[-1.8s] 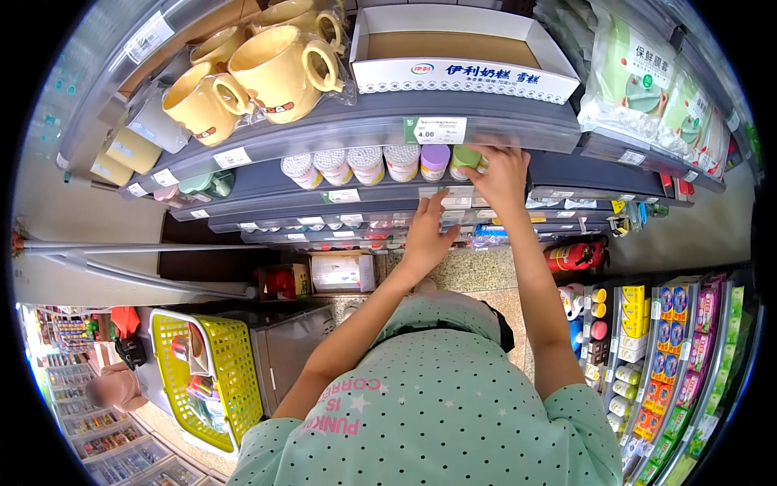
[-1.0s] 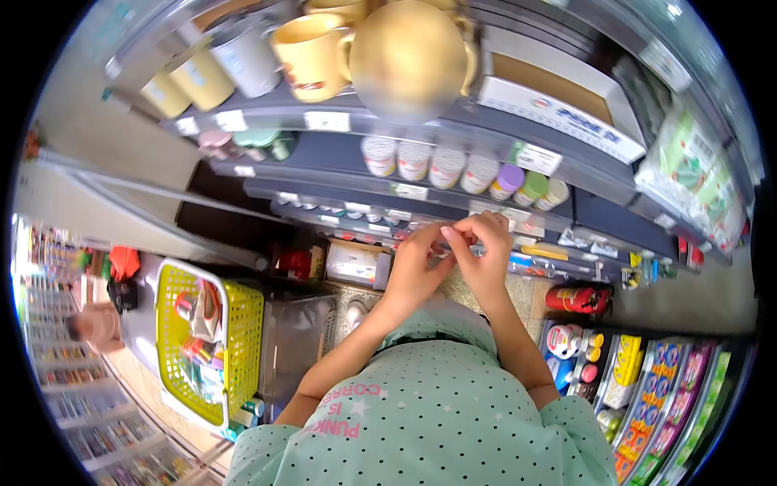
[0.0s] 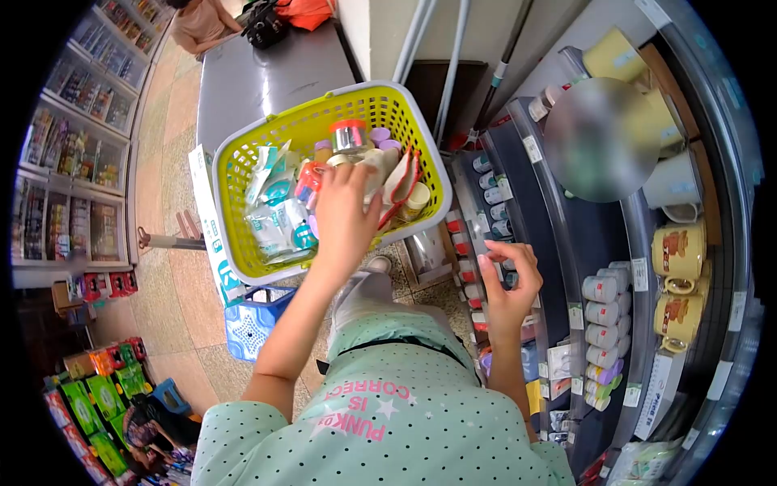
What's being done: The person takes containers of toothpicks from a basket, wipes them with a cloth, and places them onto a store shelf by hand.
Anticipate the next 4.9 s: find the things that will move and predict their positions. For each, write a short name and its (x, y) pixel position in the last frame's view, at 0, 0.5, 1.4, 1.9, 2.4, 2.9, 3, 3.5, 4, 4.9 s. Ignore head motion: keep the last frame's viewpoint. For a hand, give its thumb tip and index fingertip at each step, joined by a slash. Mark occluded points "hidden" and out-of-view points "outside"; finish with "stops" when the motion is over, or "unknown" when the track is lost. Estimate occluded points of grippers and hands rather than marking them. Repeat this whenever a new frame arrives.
gray cloth with red trim: (391, 180) (386, 185) (402, 183) (390, 166) (393, 160) (398, 177) (394, 181) (392, 200) (396, 213) (456, 246)
left hand: (377, 194)/(372, 174) (352, 181)/(348, 166) (353, 188)/(351, 157) (357, 155)/(350, 151) (362, 168)/(374, 158) (371, 205)/(363, 168) (373, 210)/(365, 168) (380, 238)/(372, 176) (370, 240)/(376, 203) (378, 214)/(386, 183)
right hand: (480, 256)/(486, 245) (440, 234)/(441, 219) (414, 169)/(417, 158) (420, 173)/(420, 149) (368, 199)/(404, 157) (402, 200)/(425, 185) (394, 214)/(414, 197) (398, 236)/(398, 201) (387, 255)/(401, 162) (459, 258)/(454, 235)

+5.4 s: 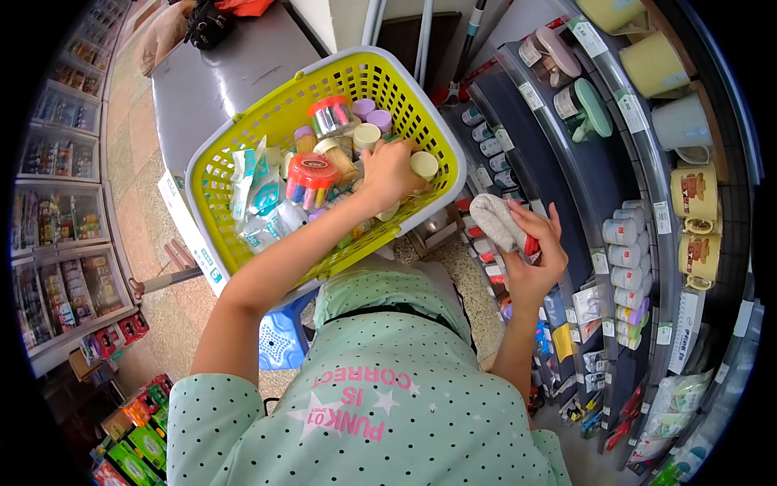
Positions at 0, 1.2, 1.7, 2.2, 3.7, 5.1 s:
gray cloth with red trim: (501, 226) (496, 230) (483, 216) (478, 229) (492, 224) (509, 218)
toothpick container with cream lid: (420, 171) (451, 206) (449, 208) (452, 204) (453, 201) (456, 196)
left hand: (422, 187)/(416, 157) (462, 227)/(460, 188) (452, 230)/(458, 188) (442, 225)/(456, 190) (455, 218)/(453, 182) (435, 221)/(455, 191)
right hand: (505, 238)/(512, 218) (494, 241)/(502, 218) (477, 211)/(482, 202) (466, 241)/(468, 230) (490, 236)/(486, 212) (502, 236)/(511, 207)

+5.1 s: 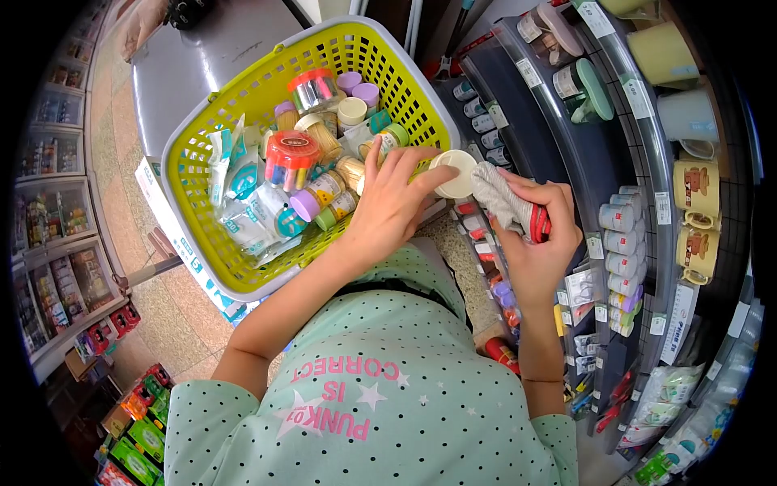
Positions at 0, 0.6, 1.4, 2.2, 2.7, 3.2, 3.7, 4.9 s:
gray cloth with red trim: (509, 203) (508, 200) (488, 200) (471, 203) (494, 195) (496, 194) (461, 189) (481, 195)
toothpick container with cream lid: (449, 176) (448, 173) (442, 205) (439, 203) (438, 200) (432, 200) (414, 197) (427, 187)
left hand: (426, 202)/(448, 171) (422, 197)/(458, 163) (426, 232)/(448, 166) (428, 230)/(443, 166) (421, 231)/(436, 166) (411, 230)/(433, 160) (392, 224)/(415, 153) (406, 221)/(424, 152)
right hand: (500, 221)/(511, 192) (494, 210)/(510, 187) (481, 215)/(493, 190) (468, 216)/(474, 195) (485, 207)/(497, 186) (485, 206)/(497, 184) (455, 204)/(465, 179) (471, 207)/(481, 181)

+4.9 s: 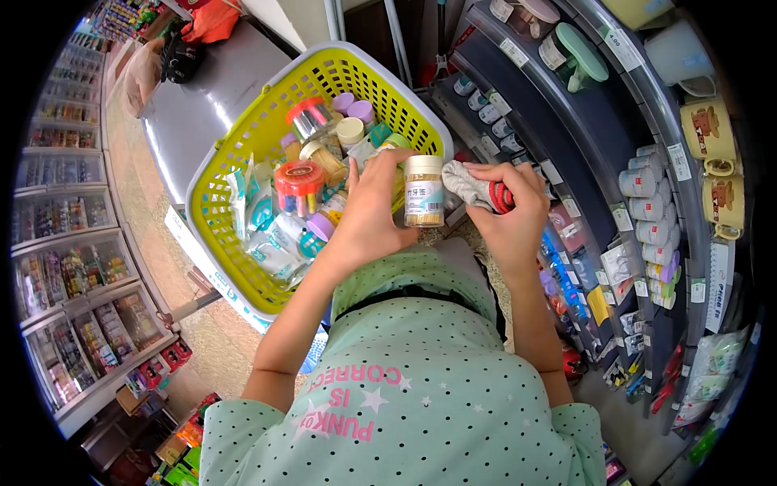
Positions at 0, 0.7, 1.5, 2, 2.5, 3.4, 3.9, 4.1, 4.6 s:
gray cloth with red trim: (476, 188) (486, 187) (458, 186) (461, 193) (472, 188) (464, 235) (464, 187) (464, 206) (469, 207)
left hand: (411, 227)/(412, 157) (399, 227)/(418, 158) (422, 238)/(417, 165) (419, 235)/(413, 163) (429, 219)/(431, 145) (414, 220)/(424, 157) (419, 222)/(410, 154) (414, 222)/(411, 158) (417, 220)/(419, 148)
right hand: (469, 201)/(472, 175) (479, 199)/(485, 174) (454, 199)/(455, 178) (460, 202)/(459, 183) (470, 201)/(472, 176) (463, 243)/(457, 234) (460, 203)/(453, 197) (459, 225)/(454, 218) (477, 224)/(464, 212)

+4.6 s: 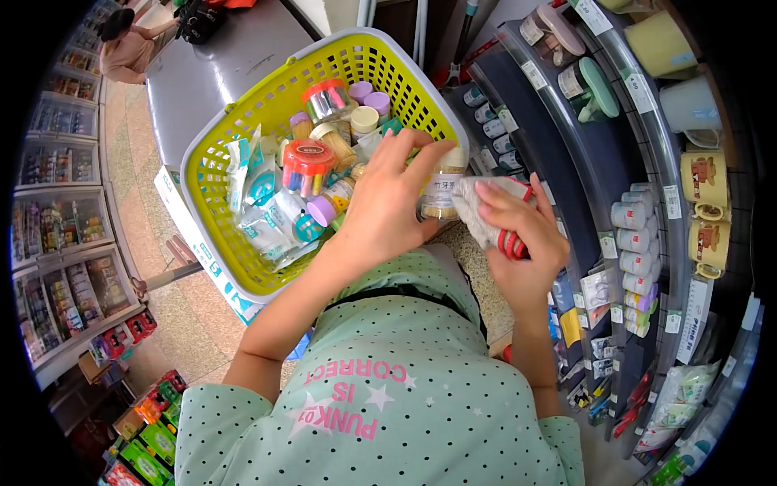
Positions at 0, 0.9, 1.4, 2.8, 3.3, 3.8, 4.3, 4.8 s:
gray cloth with red trim: (488, 211) (478, 215) (488, 214) (477, 192) (480, 197) (488, 236) (477, 189) (492, 239)
left hand: (431, 217)/(449, 147) (428, 220)/(432, 152) (432, 224)/(454, 155) (428, 225)/(446, 151) (427, 219)/(429, 153) (427, 220)/(442, 155) (436, 223)/(440, 147) (438, 222)/(440, 154)
right hand: (491, 229)/(485, 215) (476, 231)/(471, 220) (489, 229)/(484, 212) (479, 209)/(472, 191) (482, 211)/(476, 195) (498, 247)/(487, 236) (474, 205)/(466, 194) (502, 246)/(492, 234)

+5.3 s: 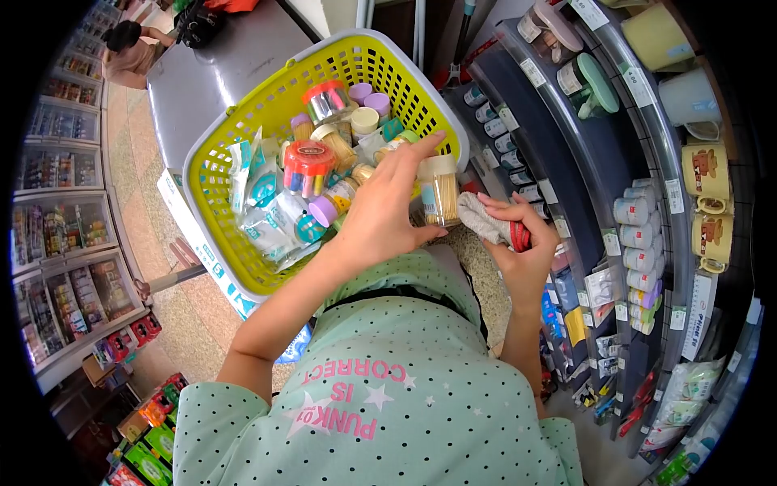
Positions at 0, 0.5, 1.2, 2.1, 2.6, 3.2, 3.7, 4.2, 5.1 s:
gray cloth with red trim: (489, 221) (501, 236) (520, 227) (517, 203) (484, 200) (495, 199) (470, 146) (421, 131) (421, 131)
toothpick container with cream lid: (439, 191) (447, 205) (448, 182) (448, 187) (439, 177) (441, 170) (407, 154) (407, 155) (540, 172)
left hand: (439, 226)/(444, 142) (437, 240)/(426, 256) (447, 202)/(410, 130) (449, 216)/(454, 161) (420, 203)/(439, 153) (430, 196)/(439, 141) (394, 184)/(396, 125) (392, 190)/(401, 129) (547, 218)/(535, 159)
right hand: (487, 233)/(489, 216) (484, 251)/(507, 242) (504, 241)/(532, 226) (511, 218)/(520, 199) (476, 222)/(472, 212) (494, 225)/(484, 215) (452, 169)/(444, 156) (426, 209)/(451, 134) (556, 231)/(549, 173)

